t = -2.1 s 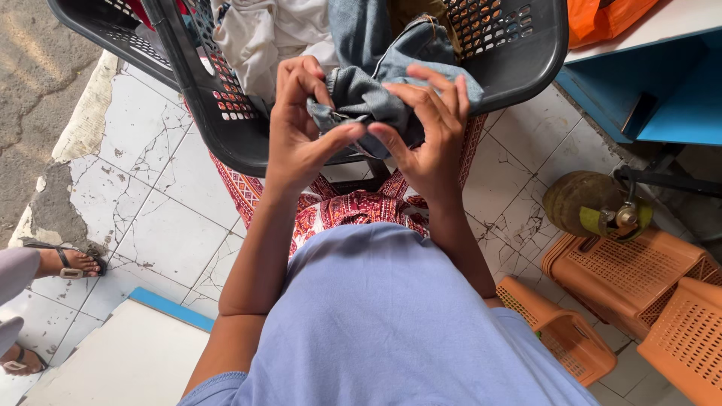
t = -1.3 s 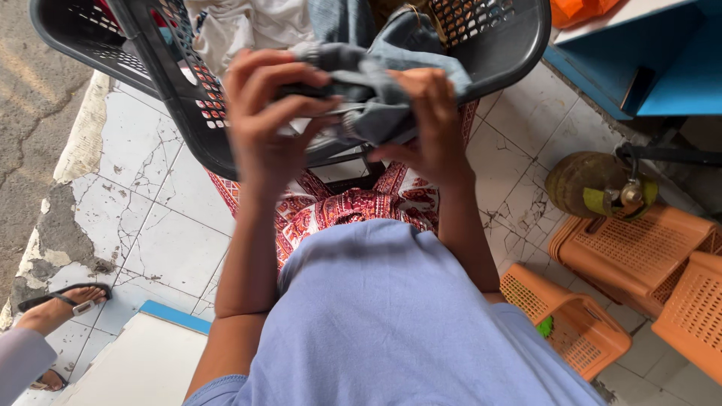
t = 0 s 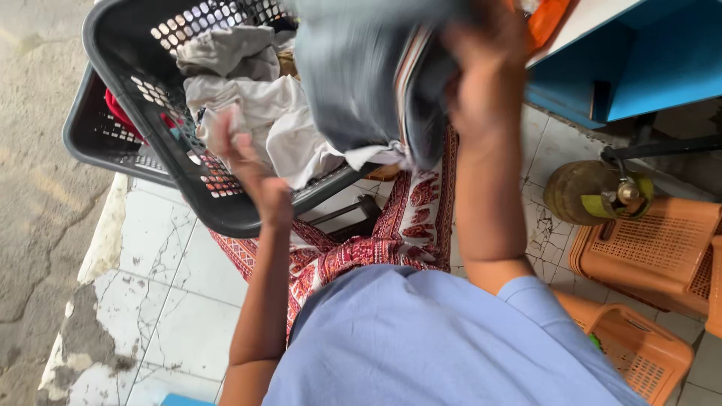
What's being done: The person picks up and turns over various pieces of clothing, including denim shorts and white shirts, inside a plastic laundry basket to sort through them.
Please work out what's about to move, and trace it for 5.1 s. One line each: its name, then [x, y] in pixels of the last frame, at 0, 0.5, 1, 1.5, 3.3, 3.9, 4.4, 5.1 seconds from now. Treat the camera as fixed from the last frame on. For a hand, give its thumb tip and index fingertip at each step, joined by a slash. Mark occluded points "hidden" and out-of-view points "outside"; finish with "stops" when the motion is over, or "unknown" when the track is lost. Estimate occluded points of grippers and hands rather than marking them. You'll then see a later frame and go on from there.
light blue denim jeans: [372, 73] [347, 70] [349, 90] [360, 97] [387, 58] [396, 103] [393, 87] [430, 102]
left hand: [282, 179]/[225, 114] [312, 104]/[300, 82] [329, 109]/[312, 75] [341, 100]/[310, 67] [320, 64]/[294, 26] [369, 86]/[359, 42] [343, 29]/[363, 33] [421, 119]/[383, 83]

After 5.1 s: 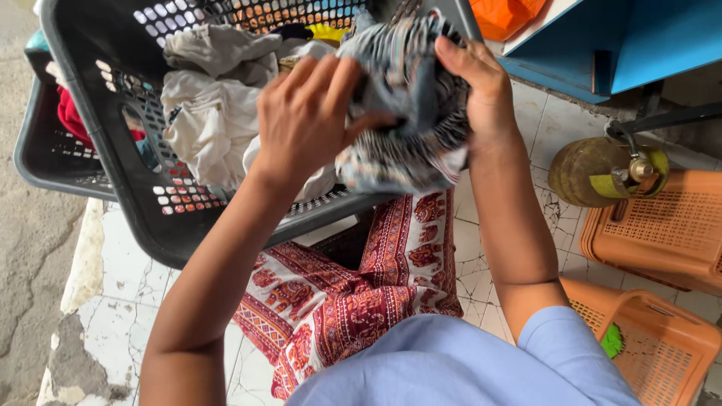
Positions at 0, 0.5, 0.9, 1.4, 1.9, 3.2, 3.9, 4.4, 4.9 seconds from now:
light blue denim jeans: [404, 104] [369, 104] [341, 79] [351, 94] [368, 71] [318, 55] [311, 57] [350, 59] [361, 86]
left hand: [396, 124]/[346, 86] [312, 41]/[312, 74] outside/[233, 50] outside/[275, 27] [316, 93]/[259, 16] [266, 59]/[288, 22] [239, 65]/[268, 25] [278, 90]/[266, 61] [287, 49]/[285, 48]

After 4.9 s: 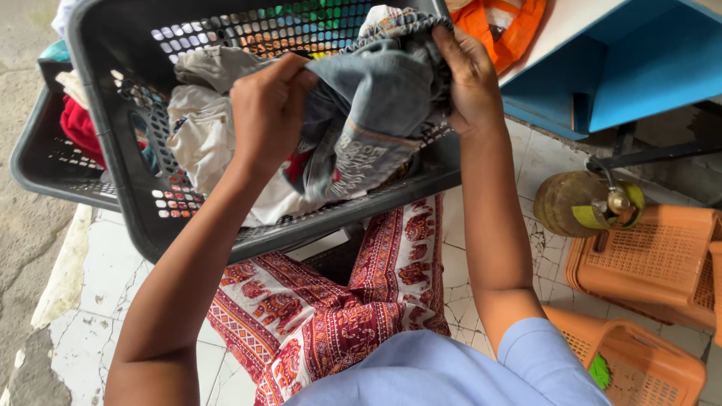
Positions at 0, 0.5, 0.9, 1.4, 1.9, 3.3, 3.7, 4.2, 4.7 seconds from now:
light blue denim jeans: [370, 107] [370, 101] [377, 95] [371, 112] [389, 71] [364, 132] [370, 121] [379, 122] [390, 146]
left hand: [308, 70]/[306, 69] [322, 48]/[305, 63] [334, 38]/[314, 47] [326, 35]/[325, 53] [305, 65]/[271, 29] [364, 109]/[342, 97] [320, 71]/[335, 61] [320, 72]/[297, 79] [392, 124]/[374, 90]
right hand: [452, 33]/[432, 31] [420, 74]/[452, 62] [419, 71]/[460, 57] [382, 119]/[381, 113] [485, 90]/[489, 84] [390, 115]/[388, 114] [380, 123]/[388, 117] [480, 114]/[482, 115] [425, 106]/[427, 106]

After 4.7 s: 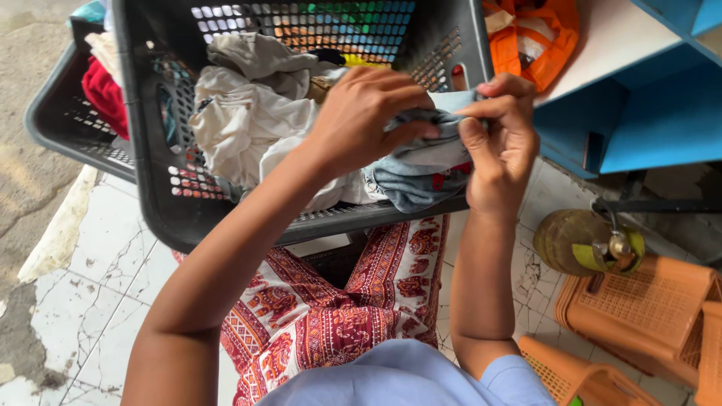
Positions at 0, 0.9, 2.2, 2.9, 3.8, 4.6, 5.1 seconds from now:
light blue denim jeans: [423, 152] [389, 108] [417, 139] [363, 95] [421, 92] [410, 125] [380, 132]
left hand: [428, 131]/[415, 96] [368, 61]/[379, 77] [418, 122]/[400, 114] [307, 17]/[310, 22] [413, 119]/[380, 62] [391, 103]/[403, 103] [368, 90]/[384, 94]
right hand: [465, 118]/[466, 119] [424, 132]/[437, 136] [442, 116]/[447, 120] [421, 106]/[436, 106] [459, 74]/[456, 72] [434, 121]/[446, 119] [413, 137]/[396, 123]

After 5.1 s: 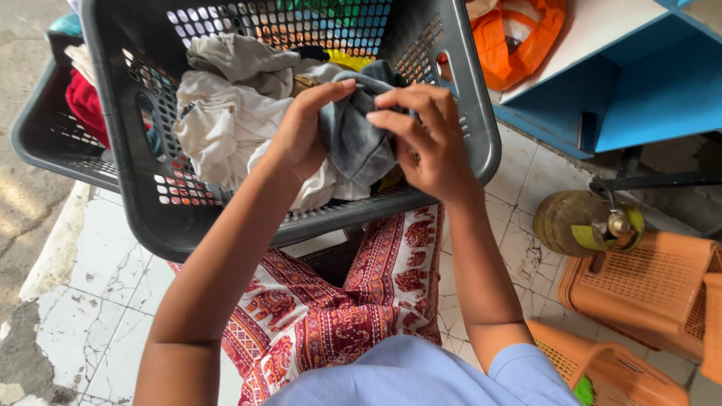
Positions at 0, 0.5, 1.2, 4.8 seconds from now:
light blue denim jeans: [361, 126] [395, 118] [441, 106] [392, 121]
left hand: [346, 84]/[364, 87] [404, 172]/[384, 94] [397, 104]/[404, 107] unknown
right hand: [395, 129]/[375, 116] [437, 89]/[439, 83] [491, 76]/[493, 63] [468, 117]/[482, 98]

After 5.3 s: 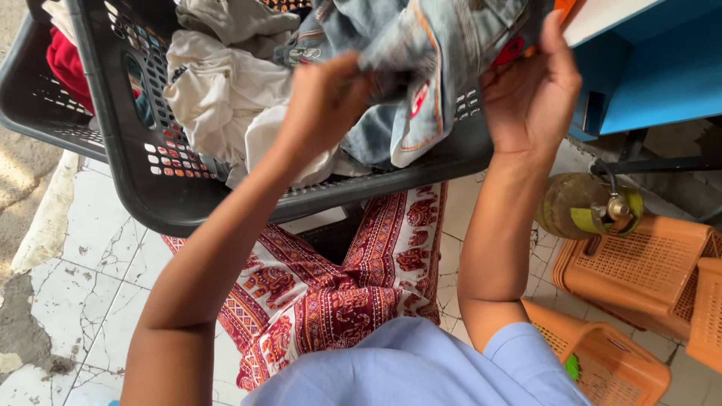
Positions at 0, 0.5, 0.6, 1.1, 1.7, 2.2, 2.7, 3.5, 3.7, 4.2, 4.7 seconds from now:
light blue denim jeans: [429, 73] [419, 106] [418, 112] [398, 123] [380, 87] [344, 64] [368, 63] [357, 106] [373, 79] [392, 89] [388, 121]
left hand: [375, 89]/[374, 54] [376, 7]/[357, 49] [388, 12]/[356, 56] [387, 78]/[337, 23] [291, 65]/[303, 50] [307, 85]/[294, 34] [287, 65]/[282, 28] [298, 112]/[239, 53] [339, 139]/[278, 138] [278, 116]/[254, 108] [347, 105]/[343, 97]
right hand: [566, 23]/[533, 8] [514, 56]/[514, 36] [531, 68]/[543, 34] [448, 88]/[472, 67] [475, 41]/[513, 16] [325, 97]/[332, 80] [421, 73]/[425, 78] [407, 78]/[426, 85] [412, 56]/[431, 69] [480, 63]/[498, 63] [416, 79]/[457, 66]

